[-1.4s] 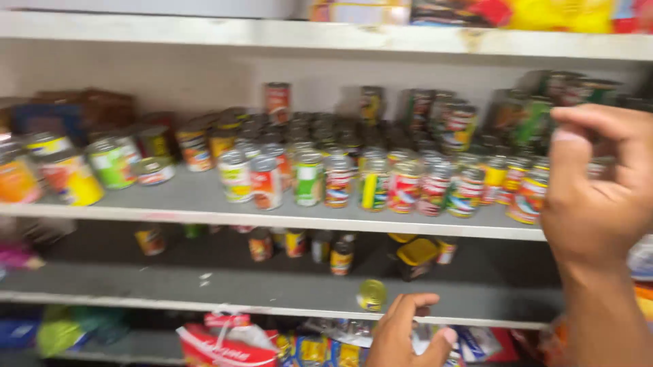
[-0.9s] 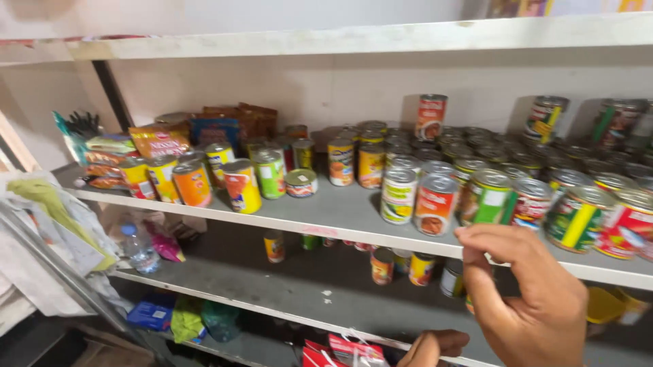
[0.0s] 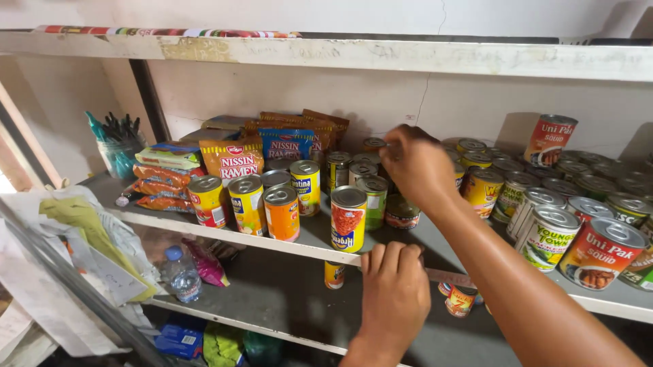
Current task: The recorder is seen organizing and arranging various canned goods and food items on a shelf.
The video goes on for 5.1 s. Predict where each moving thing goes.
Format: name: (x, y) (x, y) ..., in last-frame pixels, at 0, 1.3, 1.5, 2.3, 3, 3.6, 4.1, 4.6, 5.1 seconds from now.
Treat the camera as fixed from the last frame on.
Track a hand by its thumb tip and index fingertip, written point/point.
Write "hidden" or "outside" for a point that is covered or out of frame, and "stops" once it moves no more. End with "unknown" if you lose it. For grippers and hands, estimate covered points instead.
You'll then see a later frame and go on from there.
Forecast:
small yellow can: (373, 147) (466, 123) (529, 139) outside outside outside outside stops
left hand: (421, 266)/(421, 252) (417, 264)/(413, 258) (417, 268)/(413, 266) (407, 266)/(400, 263) (383, 266)/(383, 268) (403, 268)/(396, 277) (434, 280)/(428, 277) (433, 293)/(430, 267) (299, 252)/(288, 237)
right hand: (382, 153)/(388, 141) (484, 98)/(487, 101) (556, 114)/(557, 109) outside outside outside outside outside (379, 249)/(397, 193)

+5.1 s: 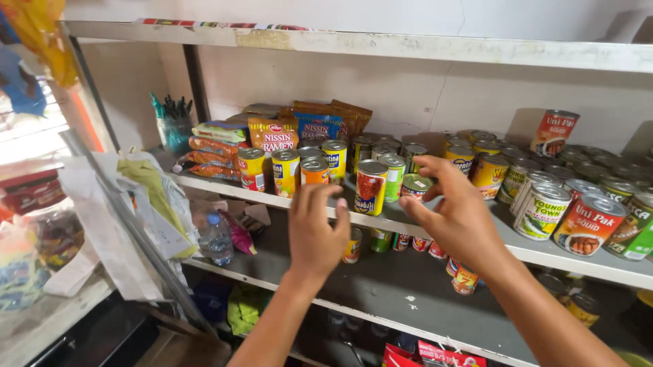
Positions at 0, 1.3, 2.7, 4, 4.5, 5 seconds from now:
red and yellow Argentina can: (370, 188) (518, 192) outside outside outside outside
yellow pull-tab can with blue logo: (286, 172) (316, 166) outside outside outside outside
left hand: (342, 202)/(335, 189) (327, 183)/(298, 139) outside outside outside outside
right hand: (404, 201)/(420, 160) (556, 185)/(554, 169) outside outside outside outside

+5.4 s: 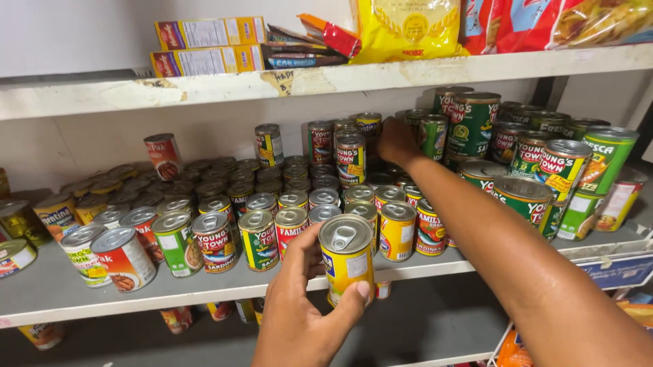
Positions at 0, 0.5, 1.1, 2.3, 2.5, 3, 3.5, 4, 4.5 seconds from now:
red and yellow Argentina can: (369, 128) (381, 118) hidden hidden hidden hidden hidden hidden hidden
yellow pull-tab can with blue logo: (348, 260) (380, 164) hidden hidden hidden hidden hidden hidden hidden
left hand: (363, 286)/(329, 225) (393, 181)/(354, 126) (426, 139)/(405, 119) (394, 136)/(390, 118) (397, 119)/(395, 92) (247, 250)/(244, 217) outside outside outside
right hand: (372, 138)/(383, 132) (391, 143)/(398, 134) (479, 180)/(483, 155) (479, 197)/(485, 178) (475, 203)/(478, 180) (315, 211)/(318, 191) outside outside outside

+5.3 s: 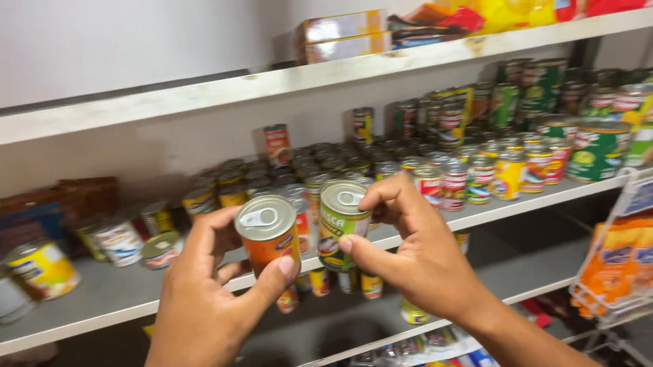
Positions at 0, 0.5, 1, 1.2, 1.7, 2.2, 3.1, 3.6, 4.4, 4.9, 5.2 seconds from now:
orange can: (269, 236) (483, 169) (516, 152) (512, 148) (537, 116) (506, 105) (477, 119) (486, 112) stops
light green can: (344, 224) (546, 115) (479, 113) (480, 115) (482, 113) (500, 107) stops
left hand: (283, 262)/(247, 215) (516, 183)/(472, 148) (548, 164)/(498, 138) (540, 160)/(492, 134) (551, 122)/(502, 93) (515, 109)/(480, 79) (476, 121)/(457, 102) (490, 109)/(466, 93) (448, 247)/(443, 223) (105, 277)/(81, 259) (121, 251)/(94, 221)
right hand: (346, 245)/(363, 209) (555, 117)/(574, 91) (478, 111)/(488, 93) (478, 113)/(487, 94) (490, 110)/(493, 88) (561, 101)/(566, 77) (585, 113)/(585, 90) (600, 118)/(601, 96) (471, 179)/(476, 158) (174, 242)/(173, 214) (159, 225)/(154, 206)

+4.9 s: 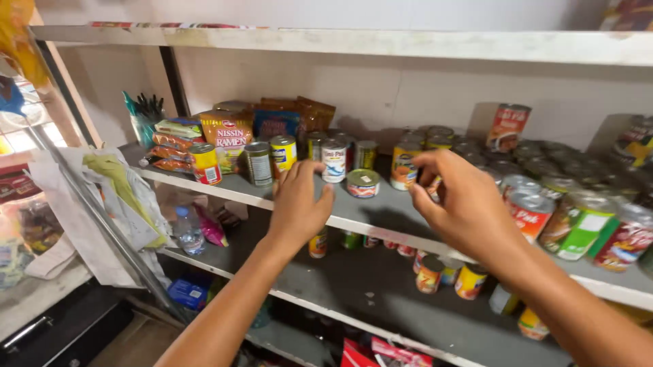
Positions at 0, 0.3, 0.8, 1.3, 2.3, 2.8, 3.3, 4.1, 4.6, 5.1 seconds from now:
white Uni-Pak can: (334, 160) (334, 160) (324, 162) (320, 160) outside outside outside outside outside outside
dark olive can: (365, 155) (365, 155) (361, 155) (358, 149) outside outside outside outside stops
left hand: (329, 187)/(321, 166) (332, 171)/(326, 139) (326, 173)/(310, 158) (323, 170)/(307, 157) outside outside outside outside outside outside
right hand: (410, 187)/(417, 161) (370, 164)/(372, 145) (360, 161)/(367, 139) (350, 159)/(363, 153) outside outside outside outside outside outside

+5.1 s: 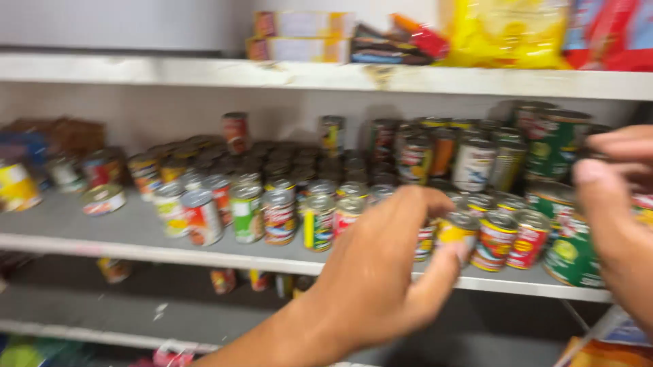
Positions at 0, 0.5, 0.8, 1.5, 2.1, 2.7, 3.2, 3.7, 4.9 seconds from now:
flat tuna can: (104, 199) (104, 199) (104, 199) (104, 199) (102, 195) (99, 191) (66, 180) (177, 212) (361, 230)
red can with blue band: (99, 170) (99, 170) (99, 170) (99, 170) (99, 158) (37, 141) (50, 200) (416, 196) (585, 180)
left hand: (452, 246)/(433, 204) (107, 301)/(97, 255) outside (95, 200)/(73, 174) (77, 200)/(64, 181) (81, 198)/(60, 180) (64, 196)/(34, 180) (158, 234)/(140, 201) (379, 259)/(348, 216)
right hand: (599, 186)/(603, 176) (277, 205)/(286, 185) (53, 205)/(49, 182) (67, 155)/(79, 141) (103, 166)/(116, 149) (45, 150)/(60, 139) (57, 213)/(89, 203) (429, 202)/(475, 191) (588, 177)/(622, 157)

